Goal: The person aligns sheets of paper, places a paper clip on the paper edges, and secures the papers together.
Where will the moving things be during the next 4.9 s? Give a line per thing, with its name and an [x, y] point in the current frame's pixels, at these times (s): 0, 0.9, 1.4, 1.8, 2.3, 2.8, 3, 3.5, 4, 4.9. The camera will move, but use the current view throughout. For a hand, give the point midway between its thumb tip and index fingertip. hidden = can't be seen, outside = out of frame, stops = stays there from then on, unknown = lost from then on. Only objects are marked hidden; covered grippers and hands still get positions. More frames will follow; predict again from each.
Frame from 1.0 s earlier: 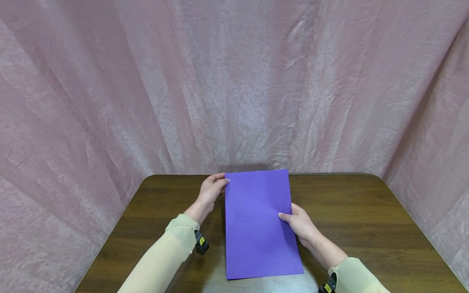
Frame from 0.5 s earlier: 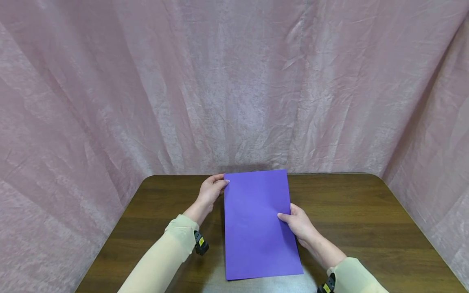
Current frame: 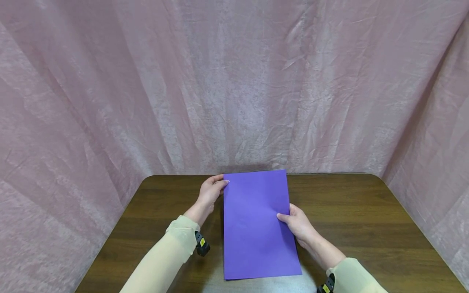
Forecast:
left hand: [225, 178] [223, 177] [223, 178] [224, 177] [221, 178] [228, 200] [234, 211] [238, 219] stops
right hand: [275, 211] [273, 212] [274, 211] [274, 212] [278, 211] [279, 210] [279, 209] [279, 210] [280, 209] [286, 217]

